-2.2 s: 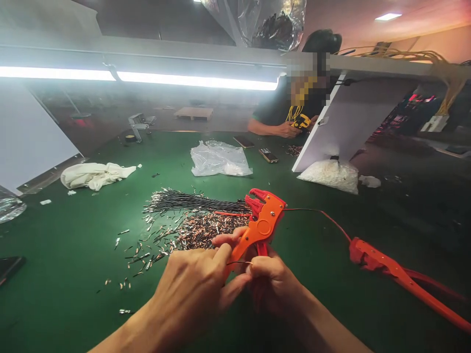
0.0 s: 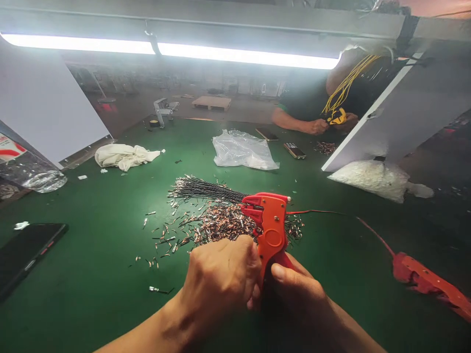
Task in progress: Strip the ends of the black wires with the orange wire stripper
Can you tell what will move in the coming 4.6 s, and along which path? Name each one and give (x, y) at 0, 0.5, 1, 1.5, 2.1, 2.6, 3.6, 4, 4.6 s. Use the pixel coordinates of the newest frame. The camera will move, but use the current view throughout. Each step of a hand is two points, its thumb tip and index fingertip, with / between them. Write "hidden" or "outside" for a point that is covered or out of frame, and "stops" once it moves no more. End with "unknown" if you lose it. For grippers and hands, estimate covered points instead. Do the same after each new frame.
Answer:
orange wire stripper: (272, 239) (272, 240) (274, 236) (297, 234) (289, 244) (275, 253) (287, 247) (285, 250) (279, 251)
left hand: (249, 250)/(250, 268) (251, 249)/(250, 264) (247, 247)/(248, 260) (237, 233)/(247, 236) (264, 254)/(265, 244) (265, 245)/(262, 242) (245, 239)/(248, 245) (248, 251)/(253, 265) (246, 248)/(246, 267)
right hand: (274, 268)/(256, 281) (268, 265)/(259, 280) (271, 255)/(265, 276) (312, 286)/(267, 264) (310, 295)/(263, 280) (298, 310)/(254, 291) (313, 296)/(266, 296) (311, 298)/(269, 305) (304, 297)/(262, 300)

